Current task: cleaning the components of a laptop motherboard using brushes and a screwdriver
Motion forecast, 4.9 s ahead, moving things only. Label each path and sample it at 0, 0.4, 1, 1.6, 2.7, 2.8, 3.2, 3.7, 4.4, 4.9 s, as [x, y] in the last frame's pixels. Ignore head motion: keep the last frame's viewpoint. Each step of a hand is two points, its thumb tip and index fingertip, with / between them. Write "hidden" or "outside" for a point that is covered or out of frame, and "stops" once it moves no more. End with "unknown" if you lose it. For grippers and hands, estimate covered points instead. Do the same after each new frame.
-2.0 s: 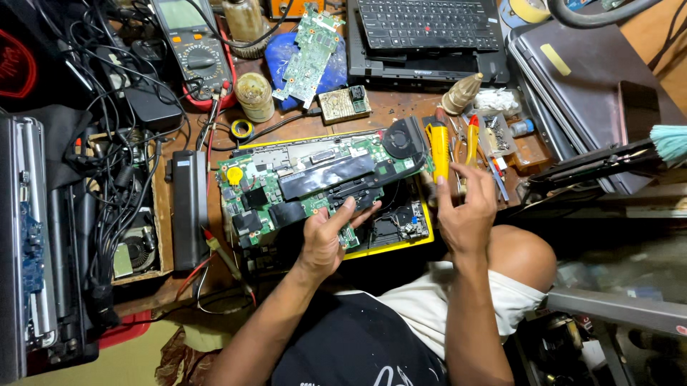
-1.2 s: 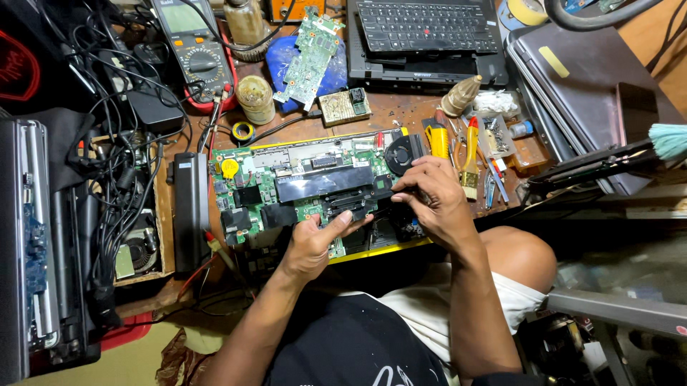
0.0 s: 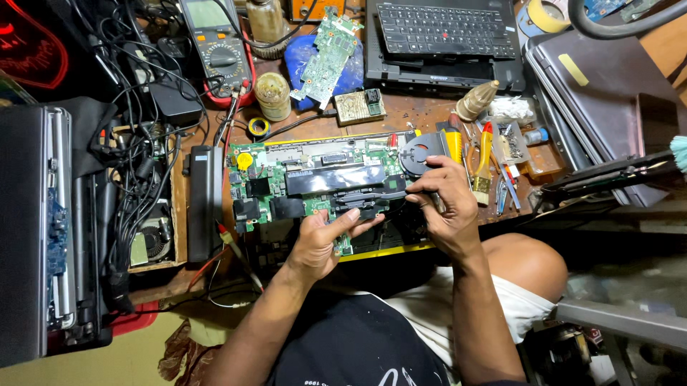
green laptop motherboard: [326, 187] [328, 186] [307, 185] [319, 187] [311, 181] [312, 183] [318, 187] stops
cooling fan with copper heat pipe: [421, 157] [420, 158] [399, 151] [407, 155] [392, 143] stops
red-handled screwdriver: [393, 143] [393, 143] [393, 143] [393, 143] [466, 173] [460, 168] [424, 169] [422, 171] [407, 170] [405, 172]
left hand: [363, 213]/[366, 199] [363, 212]/[367, 199] [340, 216]/[341, 204] [351, 219]/[353, 209] [347, 200]/[348, 191] [350, 198]/[351, 196] [365, 194]/[364, 196] [365, 195]/[367, 194] [365, 195]/[367, 208] [362, 194]/[367, 208]
right hand: [407, 192]/[408, 188] [408, 191]/[404, 186] [464, 172]/[464, 169] [441, 184]/[445, 182] [431, 171]/[430, 169] [422, 165]/[420, 167] [366, 177]/[371, 178] [367, 178]/[369, 182] [354, 187]/[338, 170] [353, 187]/[347, 162]

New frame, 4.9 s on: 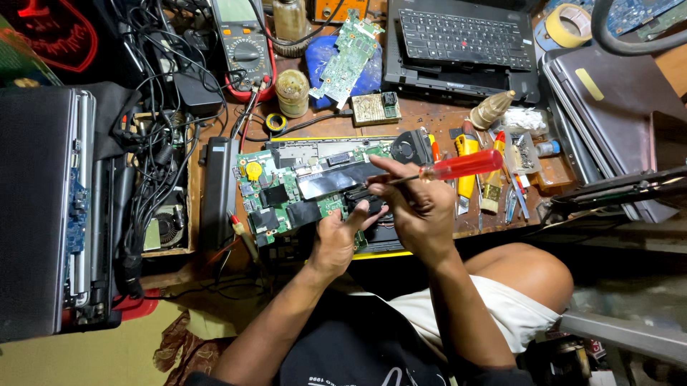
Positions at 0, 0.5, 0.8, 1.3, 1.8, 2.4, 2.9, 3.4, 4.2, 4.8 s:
green laptop motherboard: [333, 187] [333, 185] [334, 185] [335, 187] [333, 185] [292, 179] [333, 180] [346, 186] [347, 187] [323, 186]
cooling fan with copper heat pipe: [412, 150] [413, 149] [415, 144] [412, 147] [412, 142] [373, 131] [419, 148] [435, 162] [447, 162] [471, 164]
red-handled screwdriver: [424, 174] [428, 175] [456, 160] [459, 160] [451, 157] [438, 166] [433, 177] [426, 193] stops
left hand: [378, 194]/[381, 208] [376, 193]/[381, 198] [374, 197]/[369, 203] [375, 200]/[378, 197] [373, 198]/[375, 196] [331, 196]/[331, 187] [369, 202]/[371, 191] [380, 208]/[384, 203] [381, 218]/[384, 209] [341, 219]/[346, 207]
right hand: [373, 185]/[369, 160] [379, 183]/[371, 162] [418, 169]/[407, 152] [422, 168]/[412, 153] [406, 168]/[398, 147] [431, 185]/[426, 178] [393, 206]/[399, 202] [417, 201]/[419, 190] [426, 194]/[426, 192] [520, 166]/[508, 161]

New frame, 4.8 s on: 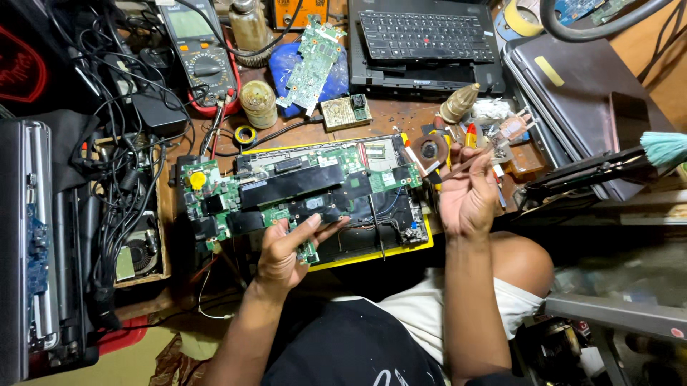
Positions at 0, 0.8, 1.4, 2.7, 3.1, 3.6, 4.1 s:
green laptop motherboard: [295, 193] [289, 199] [299, 202] [311, 210] [311, 227] stops
cooling fan with copper heat pipe: [441, 158] [388, 155] stops
left hand: [316, 225]/[321, 212] [316, 227]/[321, 216] [322, 232]/[329, 223] [325, 243]/[338, 237] [336, 255]/[348, 242] [323, 268]/[335, 251] [322, 268]/[333, 251]
right hand: [486, 156]/[475, 152] [426, 151]/[427, 146] [430, 158]/[435, 149] [408, 198]/[418, 200] [409, 191]/[414, 197] [410, 190]/[411, 193] [411, 190]/[409, 194]

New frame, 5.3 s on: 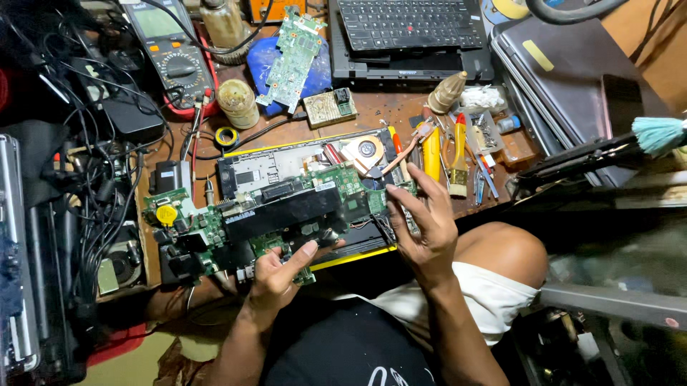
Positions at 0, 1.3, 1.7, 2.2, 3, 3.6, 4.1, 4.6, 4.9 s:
left hand: [298, 266]/[310, 250] [307, 271]/[320, 251] [296, 272]/[314, 249] [302, 261]/[323, 247] [303, 265]/[322, 256] [306, 279]/[312, 259] [305, 268]/[325, 251] [312, 265]/[341, 257] [302, 272]/[317, 257]
right hand: [392, 204]/[390, 189] [409, 204]/[400, 200] [416, 215]/[396, 202] [396, 212]/[389, 200] [405, 201]/[400, 188] [420, 218]/[405, 206] [423, 211]/[409, 212] [432, 221]/[415, 222] [434, 219]/[431, 209]

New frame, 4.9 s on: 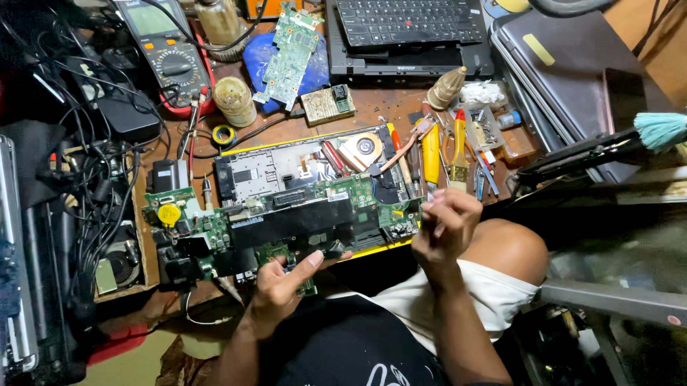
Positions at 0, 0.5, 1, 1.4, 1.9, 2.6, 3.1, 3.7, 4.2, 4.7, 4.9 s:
green laptop motherboard: [290, 228] [291, 224] [298, 217] [303, 213] [303, 210] [313, 213] [314, 215] [312, 217] [299, 218] stops
left hand: [301, 271]/[316, 256] [309, 264]/[328, 247] [324, 246]/[333, 235] [328, 242]/[338, 234] [324, 222]/[345, 223] [356, 238]/[337, 238] [341, 246]/[339, 245] [330, 241]/[336, 243] [329, 232]/[333, 237] [330, 226]/[339, 229] [309, 236]/[322, 258]
right hand: [434, 217]/[431, 207] [400, 202]/[401, 195] [400, 190]/[400, 193] [404, 181]/[406, 174] [355, 232]/[348, 216] [356, 222]/[362, 215] [361, 215]/[366, 218] [362, 217]/[363, 226] [353, 224]/[369, 203] [328, 250]/[336, 242] [324, 263]/[328, 249]

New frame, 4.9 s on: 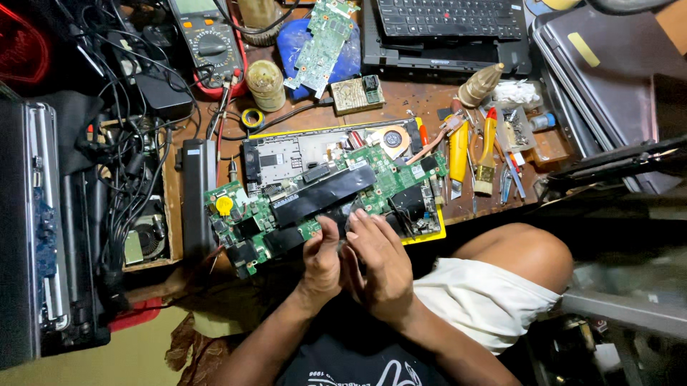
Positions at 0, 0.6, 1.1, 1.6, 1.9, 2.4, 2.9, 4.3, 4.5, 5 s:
green laptop motherboard: [323, 204] [320, 202] [321, 203] [321, 203] [316, 201] [327, 196] [336, 199] [337, 201] [330, 199] [336, 200]
left hand: [331, 224]/[341, 247] [342, 213]/[352, 225] [349, 217]/[359, 220] [345, 218]/[350, 222] [338, 209]/[351, 212] [338, 202]/[365, 213] [355, 203]/[372, 214] [359, 211]/[371, 220] [349, 208]/[358, 220] [356, 201]/[370, 210]
right hand: [347, 251]/[354, 236] [362, 266]/[361, 257] [364, 230]/[383, 219] [369, 217]/[372, 219] [368, 219]/[364, 214] [376, 224]/[368, 222] [375, 215]/[373, 216] [400, 187]/[404, 182] [405, 188]/[411, 180] [380, 200]/[381, 193]

